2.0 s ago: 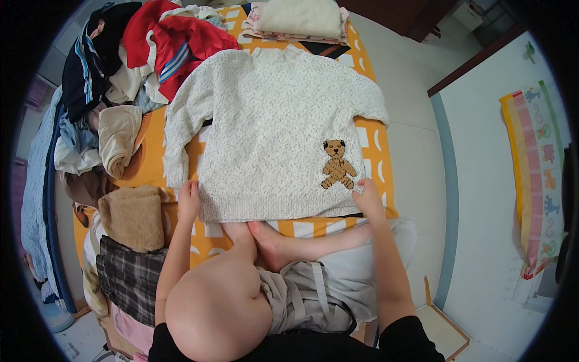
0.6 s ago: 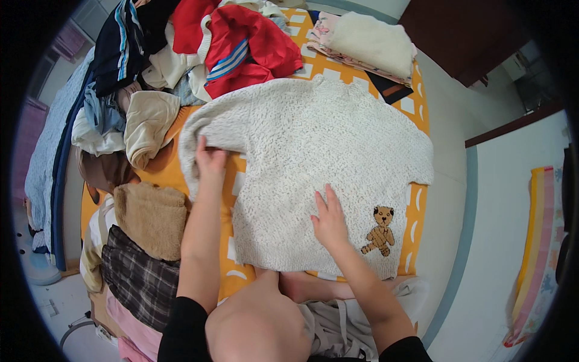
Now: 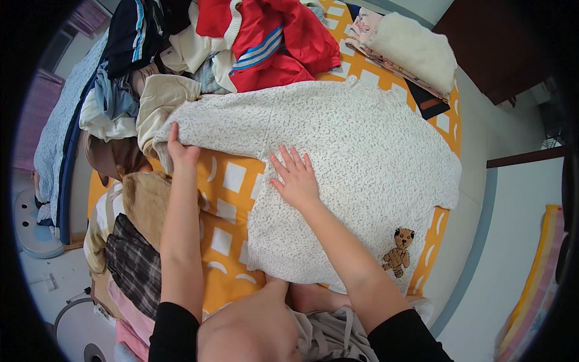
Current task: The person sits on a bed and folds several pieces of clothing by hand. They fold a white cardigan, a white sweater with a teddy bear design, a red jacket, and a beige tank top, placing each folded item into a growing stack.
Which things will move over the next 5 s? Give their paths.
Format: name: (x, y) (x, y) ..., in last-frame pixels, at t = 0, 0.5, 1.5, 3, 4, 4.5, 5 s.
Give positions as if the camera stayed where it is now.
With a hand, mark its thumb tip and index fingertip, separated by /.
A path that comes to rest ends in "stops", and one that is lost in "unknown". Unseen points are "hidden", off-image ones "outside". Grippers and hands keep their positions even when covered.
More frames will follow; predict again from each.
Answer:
white knit teddy bear sweater: (342, 176) (347, 177) (350, 181) (350, 187) (357, 194) (358, 199) (355, 193)
left hand: (175, 122)/(183, 115) (308, 202)/(330, 180) (254, 137)/(279, 133) (290, 167)/(295, 161) (349, 261)/(351, 248) (355, 258)/(353, 255) (306, 195)/(320, 200)
right hand: (271, 180)/(274, 156) (302, 161)/(292, 146) (315, 159)/(321, 150) (356, 188)/(357, 189) (370, 253)/(369, 247) (360, 251)/(354, 242) (331, 222)/(337, 201)

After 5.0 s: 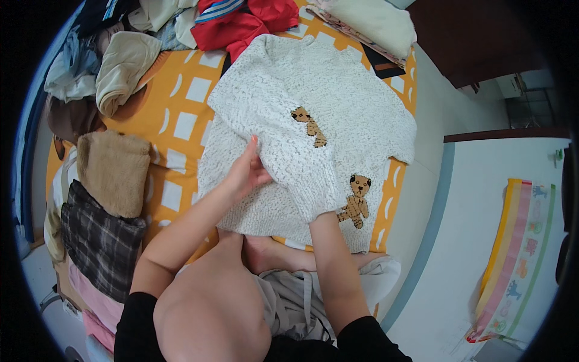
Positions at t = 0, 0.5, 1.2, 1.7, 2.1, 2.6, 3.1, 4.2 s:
white knit teddy bear sweater: (308, 140) (304, 140) (308, 140) (316, 139) (316, 139) (324, 132) (328, 137) (307, 137)
left hand: (257, 139)/(272, 148) (236, 111)/(252, 109) (216, 98)/(226, 96) (294, 170)/(303, 148) (306, 179)/(323, 155) (385, 141)/(391, 116) (378, 103)/(378, 99) (308, 178)/(304, 168)
right hand: (284, 167)/(289, 147) (295, 168)/(301, 152) (325, 195)/(314, 184) (297, 187)/(314, 166) (366, 171)/(371, 164) (416, 157)/(406, 146) (380, 155)/(375, 144) (355, 166)/(362, 155)

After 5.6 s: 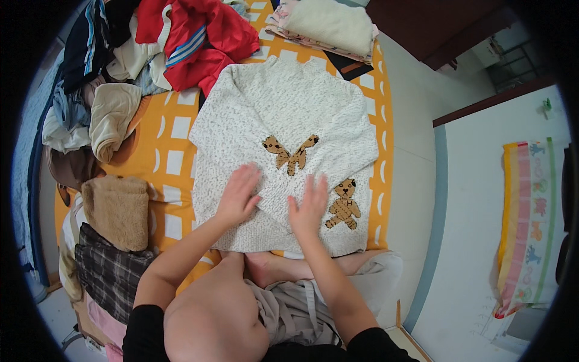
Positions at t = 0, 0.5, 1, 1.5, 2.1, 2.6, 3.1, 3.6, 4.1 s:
white knit teddy bear sweater: (285, 154) (287, 154) (287, 155) (286, 151) (288, 155) (285, 155) (248, 157) (244, 153) (247, 147)
left hand: (256, 196)/(253, 172) (254, 184)/(257, 182) (259, 210)/(249, 195) (274, 204)/(270, 172) (313, 259)/(339, 234) (326, 248)/(339, 220) (202, 150)/(231, 147) (195, 151)/(179, 143) (199, 142)/(202, 137)
right hand: (296, 197)/(314, 179) (324, 192)/(325, 187) (321, 214)/(327, 204) (295, 202)/(306, 179) (364, 157)/(378, 150) (373, 147)/(373, 145) (202, 98)/(206, 98) (230, 165)/(235, 146) (211, 140)/(220, 130)

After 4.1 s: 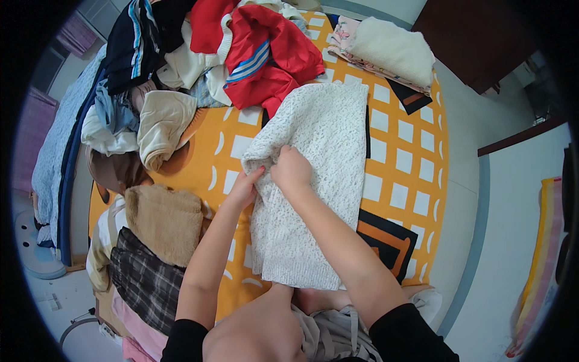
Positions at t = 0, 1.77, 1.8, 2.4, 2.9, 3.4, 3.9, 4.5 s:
left hand: (261, 165)/(263, 159) (267, 203)/(264, 204) (267, 192)/(261, 193) (267, 151)/(257, 160) (267, 153)/(253, 155) (267, 147)/(257, 154) (262, 143)/(263, 145) (266, 201)/(257, 183)
right hand: (275, 165)/(284, 156) (278, 256)/(274, 238) (276, 258)/(272, 240) (269, 258)/(263, 242) (261, 242)/(257, 231) (272, 214)/(272, 209) (274, 238)/(272, 228) (271, 259)/(271, 232)

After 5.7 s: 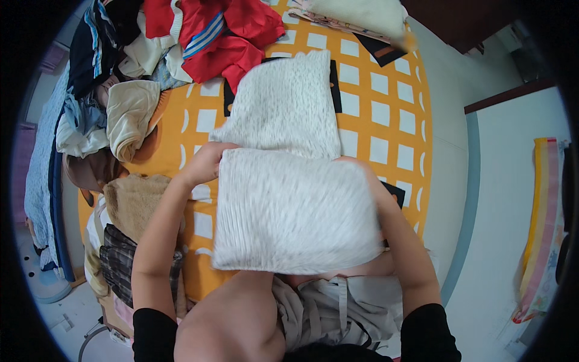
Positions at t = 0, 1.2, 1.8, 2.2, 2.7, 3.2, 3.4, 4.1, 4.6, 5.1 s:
white knit teddy bear sweater: (289, 172) (287, 149) (287, 149) (292, 149) (307, 145) (322, 164) (322, 164) (320, 163) (349, 99) outside
left hand: (235, 166)/(246, 153) (306, 181)/(299, 147) (285, 128)/(265, 104) (265, 129)/(236, 123) (289, 116)/(292, 113) (354, 191)/(362, 166) (350, 188)/(359, 162) (272, 159)/(260, 144) (305, 115)/(289, 84) outside
right hand: (335, 174)/(324, 166) (321, 144)/(329, 126) (302, 123)/(319, 101) (315, 119)/(342, 110) (364, 153)/(355, 147) (343, 231)/(334, 234) (353, 182)/(356, 165) (348, 178)/(365, 175) (388, 127)/(386, 117) outside/(405, 2)

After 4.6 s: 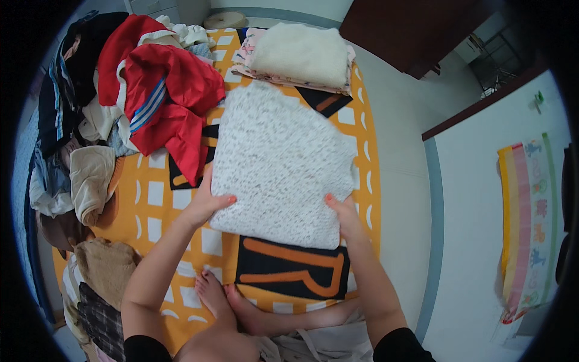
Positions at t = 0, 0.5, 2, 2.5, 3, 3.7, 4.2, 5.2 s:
white knit teddy bear sweater: (282, 170) (311, 37) (301, 40) (307, 43) stops
red track pants with blue and white stripes: (170, 100) (170, 100) (170, 100) (170, 100) (234, 144) (252, 243) (240, 235) (238, 195)
left hand: (236, 197)/(225, 159) (279, 39)/(267, 37) (316, 56)/(311, 38) (158, 115)/(144, 97) (252, 216)/(254, 210) (192, 210)/(182, 184) (152, 213)/(155, 199) (155, 203)/(154, 197)
right hand: (325, 193)/(326, 178) (342, 42)/(351, 43) (317, 40)/(318, 31) (250, 154)/(251, 132) (300, 148)/(278, 147) (300, 272)/(299, 265) (325, 195)/(328, 184) (343, 232)/(342, 221)

